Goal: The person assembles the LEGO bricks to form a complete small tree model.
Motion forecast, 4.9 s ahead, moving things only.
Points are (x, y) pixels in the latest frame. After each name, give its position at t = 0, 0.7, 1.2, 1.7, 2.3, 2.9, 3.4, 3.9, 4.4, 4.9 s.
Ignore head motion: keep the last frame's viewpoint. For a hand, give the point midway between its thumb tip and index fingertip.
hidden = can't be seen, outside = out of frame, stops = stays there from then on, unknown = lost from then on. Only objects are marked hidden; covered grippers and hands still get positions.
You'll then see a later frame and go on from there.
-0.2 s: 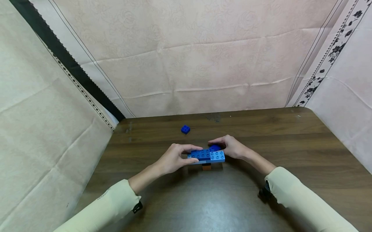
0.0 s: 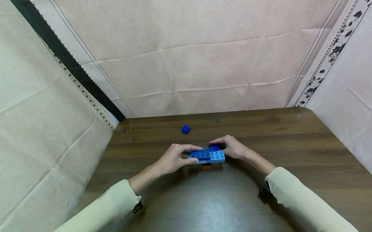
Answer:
small light blue brick: hidden hidden hidden (179, 165) (178, 162) (177, 161) (184, 146) (206, 146) (215, 150) (217, 153)
left hand: (199, 155) (199, 155) (200, 156) (189, 150) (180, 159) (177, 160) (184, 145) (206, 147) (215, 150) (217, 153)
right hand: (212, 148) (211, 144) (203, 149) (204, 156) (203, 156) (205, 157) (211, 157) stops

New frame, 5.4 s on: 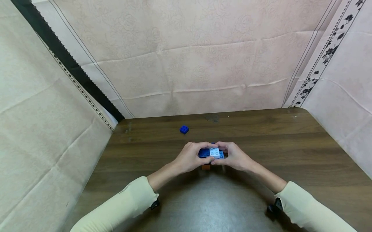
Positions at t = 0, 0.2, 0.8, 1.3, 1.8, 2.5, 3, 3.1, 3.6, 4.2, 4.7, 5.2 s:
long dark blue brick: (209, 144) (209, 144) (209, 144) (209, 144) (209, 144) (209, 144) (209, 144) (209, 144) (209, 145) (209, 140) (204, 142) (201, 150)
left hand: (215, 153) (215, 153) (214, 153) (206, 154) (202, 154) stops
right hand: (209, 156) (210, 156) (211, 156) (210, 154) (210, 154) (210, 150) (210, 140) (210, 142) (210, 145) (211, 141) (208, 143) (206, 149)

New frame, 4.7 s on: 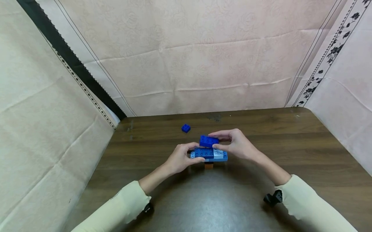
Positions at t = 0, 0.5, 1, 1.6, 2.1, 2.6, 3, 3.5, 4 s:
long dark blue brick: (209, 141) (207, 148) stops
left hand: (203, 153) (203, 152) (203, 153) (203, 152) (203, 148) (203, 149) (203, 149) (203, 149) (191, 124)
right hand: (210, 142) (209, 148) stops

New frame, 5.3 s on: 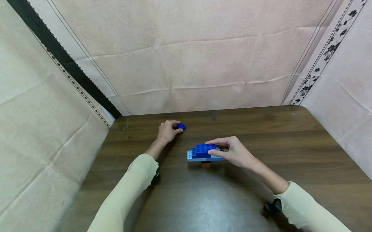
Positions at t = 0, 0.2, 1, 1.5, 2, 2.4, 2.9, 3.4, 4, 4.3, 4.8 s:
small dark blue brick: (181, 127) (181, 128) (194, 134) (203, 141) (204, 144) stops
left hand: (180, 126) (180, 127) (193, 134) (202, 141) (204, 146) (204, 146) (206, 146) (205, 147) (204, 147) (200, 150) (192, 157)
right hand: (207, 149) (207, 149) (207, 149) (207, 149) (207, 148) (207, 149) (208, 149) (207, 150) (205, 153) (209, 153) (217, 155)

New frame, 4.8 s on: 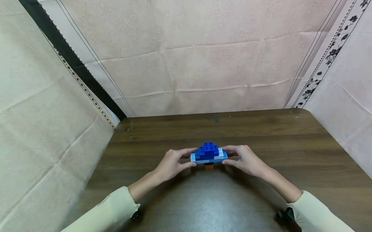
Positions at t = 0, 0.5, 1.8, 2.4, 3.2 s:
LEGO tree model with orange trunk: (209, 157) (209, 157) (208, 146) (206, 145) hidden
long dark blue brick: (209, 153) (208, 154) (207, 137) (205, 136) hidden
small light blue brick: (220, 153) (221, 154) (216, 141) (213, 140) hidden
small dark blue brick: (209, 146) (208, 146) (206, 131) (205, 132) hidden
left hand: (195, 157) (194, 158) (192, 147) (191, 145) unknown
right hand: (220, 156) (220, 157) (218, 145) (217, 145) unknown

